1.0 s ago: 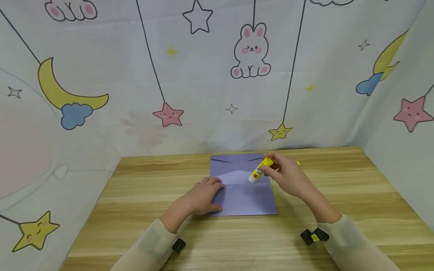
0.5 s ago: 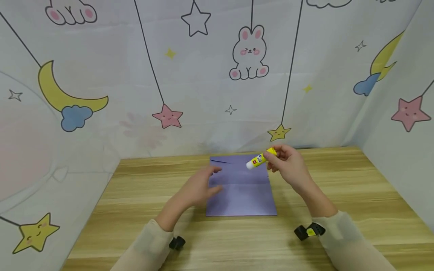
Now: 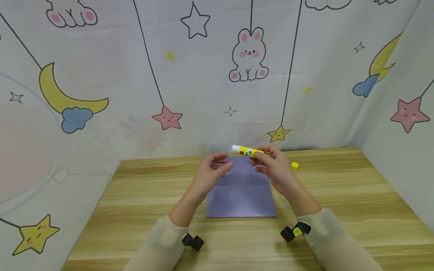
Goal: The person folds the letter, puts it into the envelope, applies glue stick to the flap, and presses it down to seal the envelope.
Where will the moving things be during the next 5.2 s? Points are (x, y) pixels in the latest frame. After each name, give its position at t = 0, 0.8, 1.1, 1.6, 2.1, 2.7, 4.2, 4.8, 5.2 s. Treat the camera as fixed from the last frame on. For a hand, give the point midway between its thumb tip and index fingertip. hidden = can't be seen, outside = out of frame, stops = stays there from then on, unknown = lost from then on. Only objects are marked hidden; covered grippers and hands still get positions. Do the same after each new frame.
yellow glue stick: (248, 152) (236, 155) (232, 155) stops
right hand: (250, 152) (239, 157) (238, 158) (236, 161) stops

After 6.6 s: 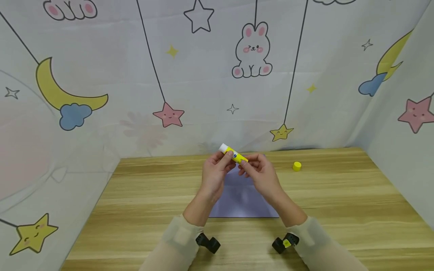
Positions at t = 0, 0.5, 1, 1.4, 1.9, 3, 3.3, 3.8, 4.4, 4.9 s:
yellow glue stick: (234, 154) (232, 154) (225, 157) (218, 158) (217, 166) (224, 167) (226, 168) (229, 169) stops
yellow glue stick cap: (297, 166) (297, 166) (297, 165) (298, 165) (298, 164) (265, 157) (253, 160) (247, 165) (244, 166) (242, 168)
left hand: (230, 152) (229, 151) (222, 153) (219, 157) (219, 165) (224, 168) (227, 168) (229, 170) stops
right hand: (238, 161) (237, 161) (263, 154) (282, 154) (288, 162) (261, 157) (249, 160) (244, 165) (241, 167) (239, 167)

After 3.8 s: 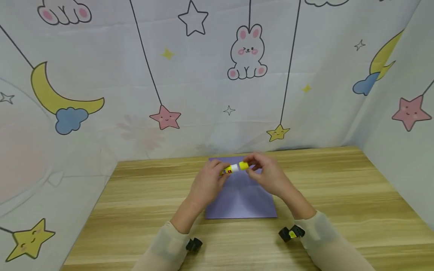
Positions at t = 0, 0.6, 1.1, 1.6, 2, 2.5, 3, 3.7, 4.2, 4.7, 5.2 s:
yellow glue stick cap: (243, 166) (241, 167) (239, 169) (240, 169) (239, 170) (239, 170) (239, 170) (240, 171) (237, 163) (220, 158) (220, 165)
right hand: (241, 166) (238, 168) (236, 168) (236, 169) (236, 170) (235, 171) (234, 170) (236, 173) (236, 165) (233, 169) (229, 175)

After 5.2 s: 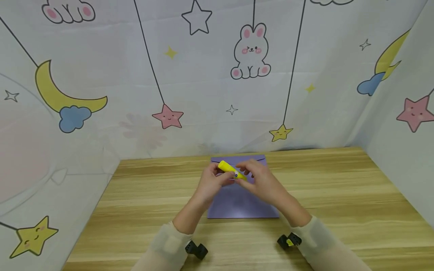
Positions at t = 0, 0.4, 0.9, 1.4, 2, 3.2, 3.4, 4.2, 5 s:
yellow glue stick: (233, 171) (236, 173) (240, 169) (259, 164) (292, 159) (309, 166) stops
yellow glue stick cap: (223, 165) (225, 167) (229, 163) (248, 158) (281, 154) (300, 163) stops
left hand: (228, 170) (230, 171) (230, 167) (224, 164) (212, 170) (211, 178) (211, 179) (210, 180) (210, 174)
right hand: (231, 174) (232, 175) (234, 172) (253, 165) (285, 161) (303, 165) (303, 165) (303, 164) (268, 168)

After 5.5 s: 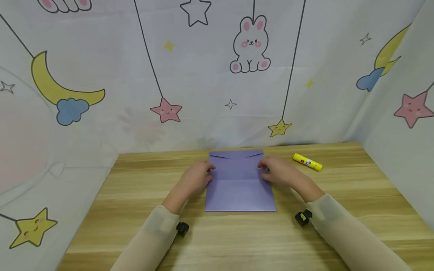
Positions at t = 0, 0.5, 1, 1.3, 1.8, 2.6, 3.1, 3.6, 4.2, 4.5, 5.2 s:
left hand: (210, 172) (210, 174) (209, 177) (209, 181) (210, 188) (211, 192) (224, 195) (229, 197) (234, 196) (235, 196) (227, 198)
right hand: (255, 171) (255, 172) (257, 174) (257, 178) (257, 184) (227, 190) (238, 196) (244, 196) (244, 196) (243, 196) (253, 195)

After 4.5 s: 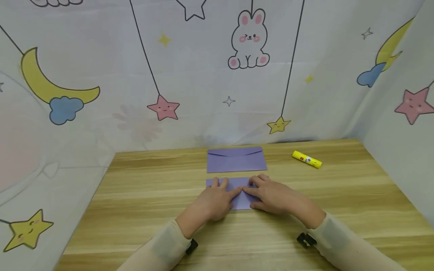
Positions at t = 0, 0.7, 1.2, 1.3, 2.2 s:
left hand: (234, 195) (226, 196) (217, 197) (216, 197) (214, 190)
right hand: (242, 195) (252, 193) (253, 194) (254, 194) (255, 188)

